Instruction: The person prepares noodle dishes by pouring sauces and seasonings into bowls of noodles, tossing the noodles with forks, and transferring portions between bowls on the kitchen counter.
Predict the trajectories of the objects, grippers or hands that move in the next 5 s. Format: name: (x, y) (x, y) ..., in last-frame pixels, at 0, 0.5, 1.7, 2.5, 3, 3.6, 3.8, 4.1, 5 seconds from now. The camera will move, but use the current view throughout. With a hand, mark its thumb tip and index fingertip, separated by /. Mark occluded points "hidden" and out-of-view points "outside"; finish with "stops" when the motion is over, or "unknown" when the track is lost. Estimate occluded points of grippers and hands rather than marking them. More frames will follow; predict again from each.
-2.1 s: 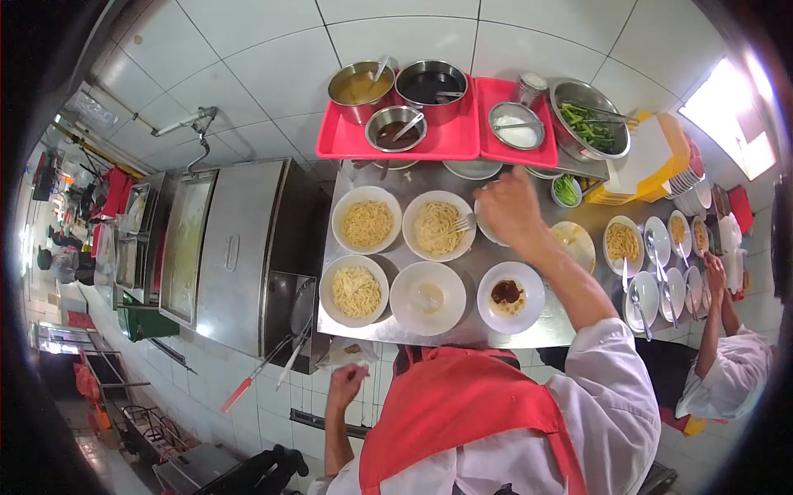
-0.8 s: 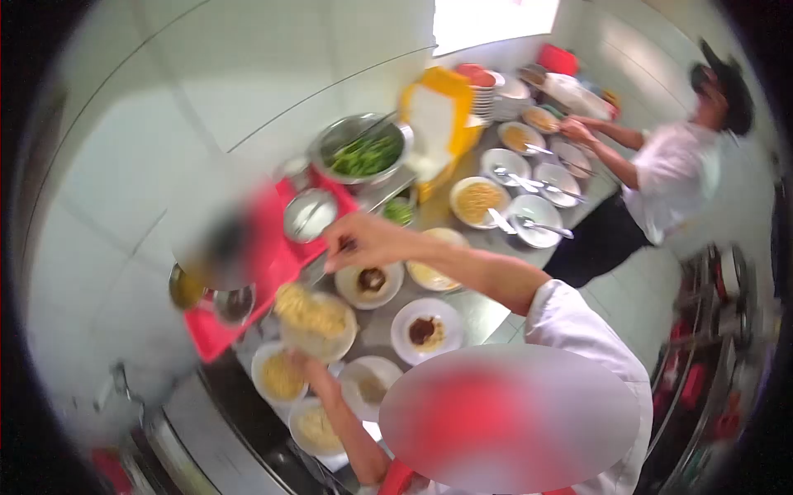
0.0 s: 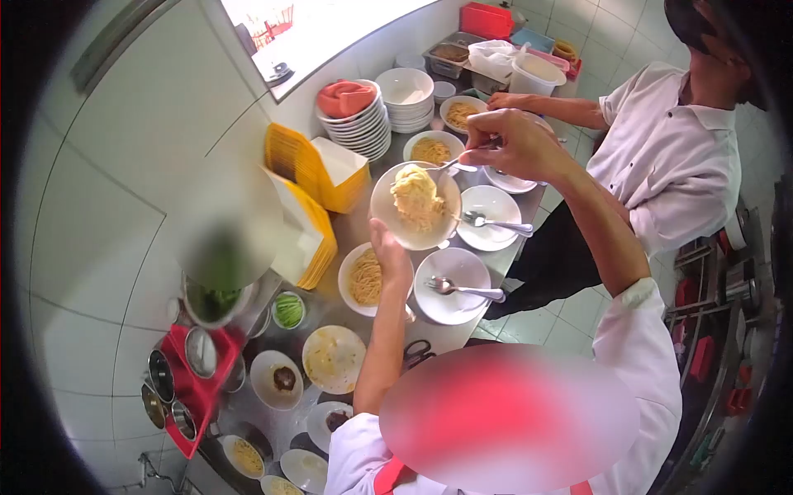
white mixing bowl: (416, 205) (447, 267) (419, 276) (409, 275) (261, 434) (255, 415) stops
white mixing bowl: (243, 457) (243, 457) (243, 457) (243, 457) (243, 457) (243, 457) (243, 457) (243, 457) (226, 463)
metal mixing fork: (449, 165) (508, 221) (469, 269) (435, 285) (422, 297) (216, 456) (221, 466) (233, 451) (199, 461)
portion of noodles: (416, 196) (463, 262) (445, 283) stops
portion of noodles: (247, 458) (247, 458) (247, 458) (247, 458) (247, 458) (247, 458) (247, 458) (241, 461) (216, 451)
left hand: (373, 220)/(381, 208) (409, 276)/(405, 261) (419, 278)/(391, 261) (413, 287)/(388, 259) (253, 452)/(248, 436) (247, 422)/(244, 420) (271, 432)/(253, 425) (236, 494)/(241, 486) (212, 476)/(220, 460)
right hand: (466, 163)/(485, 155) (518, 216)/(532, 208) (491, 278)/(472, 265) (481, 296)/(461, 285) (421, 322)/(422, 313) (225, 456)/(222, 453) (225, 464)/(225, 460) (236, 451)/(237, 449) (204, 462)/(207, 457)

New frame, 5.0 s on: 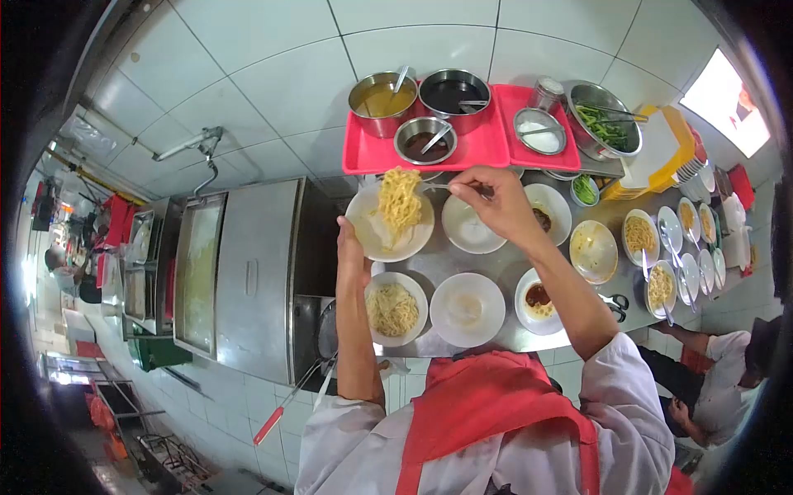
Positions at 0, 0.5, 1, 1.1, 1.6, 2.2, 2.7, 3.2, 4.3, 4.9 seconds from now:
white mixing bowl: (389, 222) (544, 243) (670, 273) (684, 280) (711, 257) (717, 244) (719, 232) (649, 217) (398, 223) (393, 221)
metal mixing fork: (435, 186) (642, 249) (720, 289) (717, 288) (714, 285) (707, 298) (700, 309) hidden (409, 143) (399, 241)
portion of noodles: (399, 202) (544, 250) (664, 276) (675, 277) (690, 279) (686, 274) stops
left hand: (343, 217)/(367, 213) (504, 216)/(517, 217) (662, 237)/(661, 250) (677, 242)/(674, 255) (711, 258)/(716, 248) (718, 234)/(716, 222) (718, 226)/(714, 212) (610, 228)/(584, 209) (359, 219)/(363, 223) (365, 317)/(372, 311)
right hand: (454, 193)/(456, 193) (616, 251)/(618, 249) (707, 295)/(707, 294) (707, 293)/(707, 292) (708, 288)/(708, 289) (713, 290)/(714, 285) (696, 305)/(698, 293) (692, 311)/(689, 306) (457, 106)/(457, 98) (437, 235)/(436, 229)

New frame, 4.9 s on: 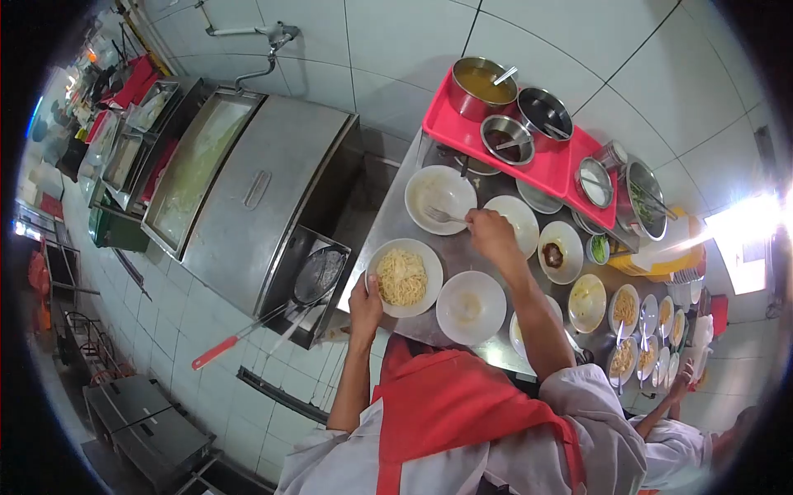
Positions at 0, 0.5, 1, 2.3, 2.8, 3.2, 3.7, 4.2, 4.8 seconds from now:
white mixing bowl: (404, 277) (390, 279) (430, 226) (406, 206) (362, 235) (473, 235) (512, 261) (542, 282) (598, 335)
metal mixing fork: (451, 218) (485, 228) (485, 228) (485, 228) (460, 194) (502, 257) (561, 282) (588, 301) (634, 359)
portion of noodles: (401, 277) (388, 279) (428, 228) (405, 208) (363, 237) (467, 236) (510, 265) (543, 285) (606, 335)
left hand: (372, 276)/(377, 273) (349, 279)/(365, 280) (379, 218)/(399, 217) (351, 206)/(375, 200) (315, 249)/(335, 235) (428, 237)/(429, 209) unknown
right hand: (474, 228)/(474, 222) (477, 171)/(477, 166) (520, 146)/(515, 140) (516, 151)/(516, 146) (487, 208)/(488, 205) (508, 255)/(511, 256) (568, 281)/(566, 278) (579, 302)/(579, 302) (625, 366)/(625, 366)

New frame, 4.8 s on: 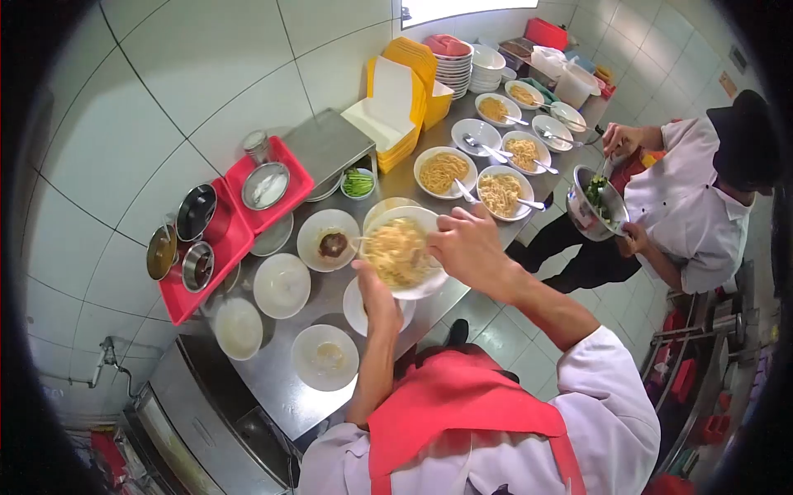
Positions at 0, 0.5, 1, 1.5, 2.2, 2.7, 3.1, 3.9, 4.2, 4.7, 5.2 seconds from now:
white mixing bowl: (406, 252) (470, 224) (472, 205) (456, 180) (470, 179) (479, 179) (481, 175) (494, 168) (491, 170) (485, 173) (486, 174)
metal mixing fork: (421, 250) (518, 203) (526, 156) (484, 159) (534, 137) (529, 149) (543, 138) (561, 125) (540, 140) (541, 136) (530, 134)
portion of noodles: (399, 252) (468, 218) (488, 190) (458, 178) (481, 176) (487, 177) (491, 171) (507, 164) (497, 167) stops
left hand: (341, 263)/(365, 249) (420, 224)/(433, 217) (430, 205)/(442, 203) (417, 172)/(426, 175) (432, 171)/(443, 174) (442, 172)/(448, 175) (445, 167)/(451, 171) (458, 155)/(467, 160) (455, 158)/(461, 163) (447, 163)/(457, 169) (446, 165)/(460, 169)
right hand: (449, 245)/(452, 243) (528, 208)/(534, 209) (528, 168)/(525, 167) (495, 169)/(495, 169) (527, 151)/(530, 150) (525, 163)/(527, 161) (539, 148)/(540, 149) (555, 139)/(558, 141) (540, 157)/(541, 158) (542, 148)/(543, 154) (546, 146)/(549, 148)

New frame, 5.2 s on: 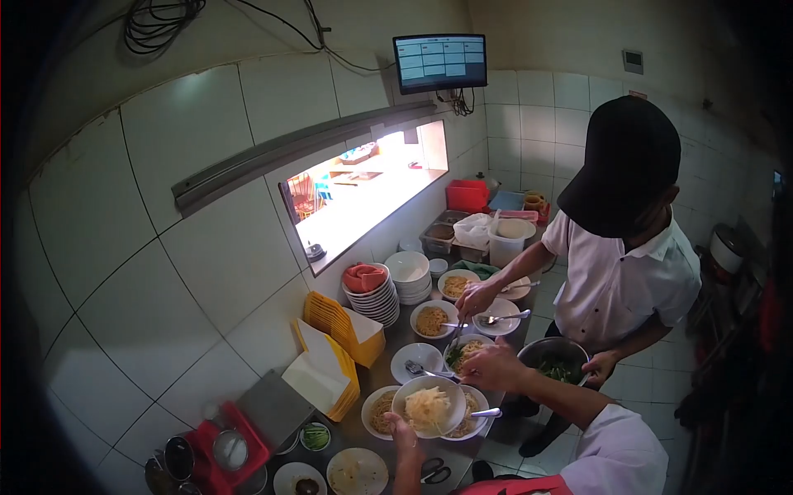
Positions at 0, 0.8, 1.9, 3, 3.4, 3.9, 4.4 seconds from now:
white mixing bowl: (429, 406) (413, 368) (419, 394) (424, 388) (416, 391) (404, 375) (407, 372)
metal mixing fork: (440, 392) (424, 397) (441, 363) (453, 367) (450, 359) (424, 328) (427, 363)
portion of noodles: (426, 407) (413, 372) (418, 391) (425, 386) (418, 394) (404, 363) (407, 375)
left hand: (385, 414)/(404, 406) (368, 380)/(396, 368) (378, 403)/(391, 393) (386, 395)/(397, 384) (378, 398)/(393, 390) (368, 381)/(380, 375) (369, 377)/(383, 372)
right hand: (468, 379)/(473, 377) (449, 408)/(448, 406) (455, 361)/(458, 358) (461, 365)/(467, 365) (470, 352)/(466, 348) (430, 331)/(440, 330) (433, 356)/(436, 351)

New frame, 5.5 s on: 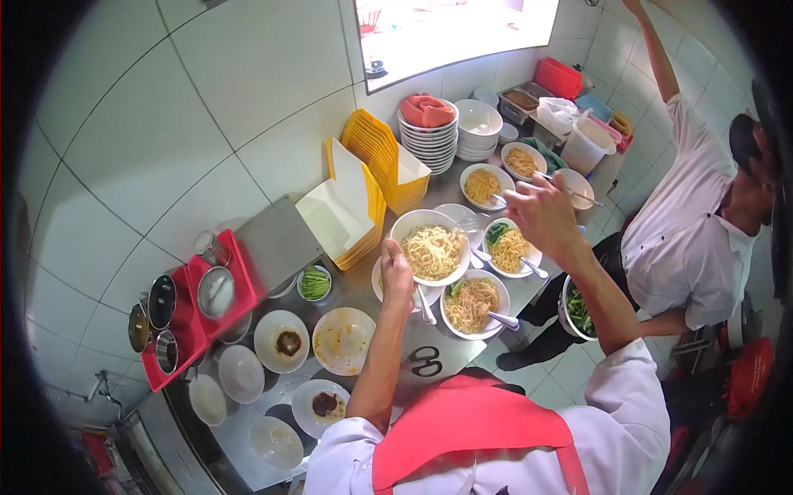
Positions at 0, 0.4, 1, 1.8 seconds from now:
white mixing bowl: (429, 247) (432, 228) (431, 207) (442, 191)
metal mixing fork: (483, 219) (480, 182) (476, 200) (464, 186)
portion of noodles: (432, 251) (449, 216) (459, 222) (468, 219)
left hand: (387, 237)/(403, 235) (413, 218)/(407, 207) (438, 214)/(427, 193) (437, 196)/(429, 175)
right hand: (501, 219)/(507, 212) (490, 188)/(505, 190) (485, 194)/(484, 192) (483, 197)/(480, 187)

